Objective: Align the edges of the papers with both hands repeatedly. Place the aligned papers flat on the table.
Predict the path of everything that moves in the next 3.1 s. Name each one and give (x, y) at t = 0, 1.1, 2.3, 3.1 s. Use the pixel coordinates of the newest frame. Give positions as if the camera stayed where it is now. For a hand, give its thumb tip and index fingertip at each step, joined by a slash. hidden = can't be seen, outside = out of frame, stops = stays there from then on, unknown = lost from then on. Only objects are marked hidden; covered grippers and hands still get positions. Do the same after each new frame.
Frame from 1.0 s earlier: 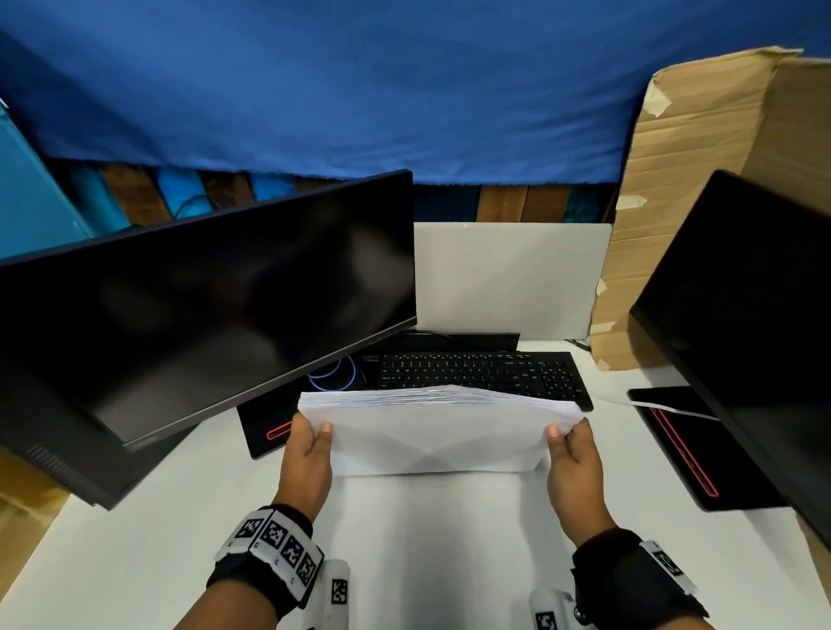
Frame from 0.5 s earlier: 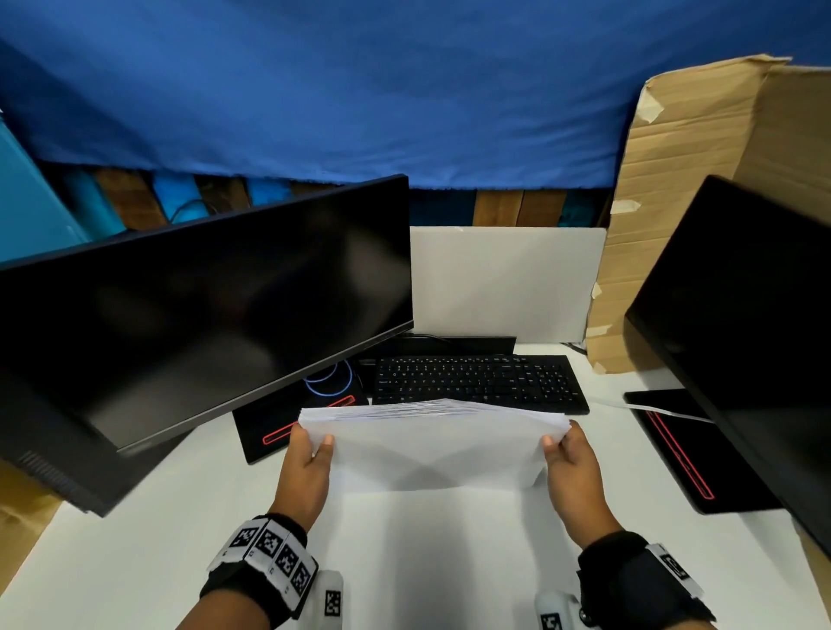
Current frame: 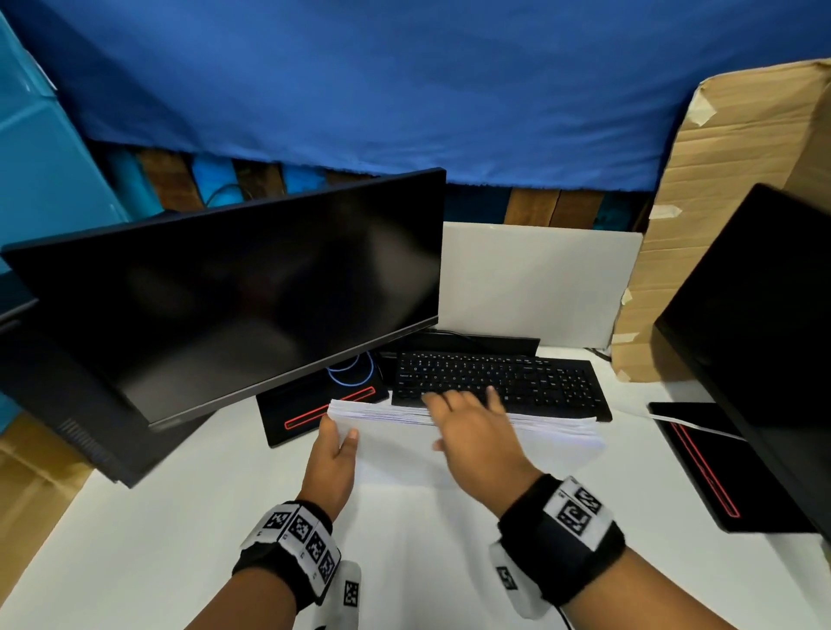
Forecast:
stack of white papers: (457, 446) (471, 413) (459, 414) (451, 532)
left hand: (353, 430)/(353, 408) (404, 394)/(405, 362) (384, 424)/(389, 420) (386, 525)/(380, 538)
right hand: (442, 440)/(427, 394) (539, 398)/(549, 366) (523, 439)/(517, 433) (517, 528)/(518, 525)

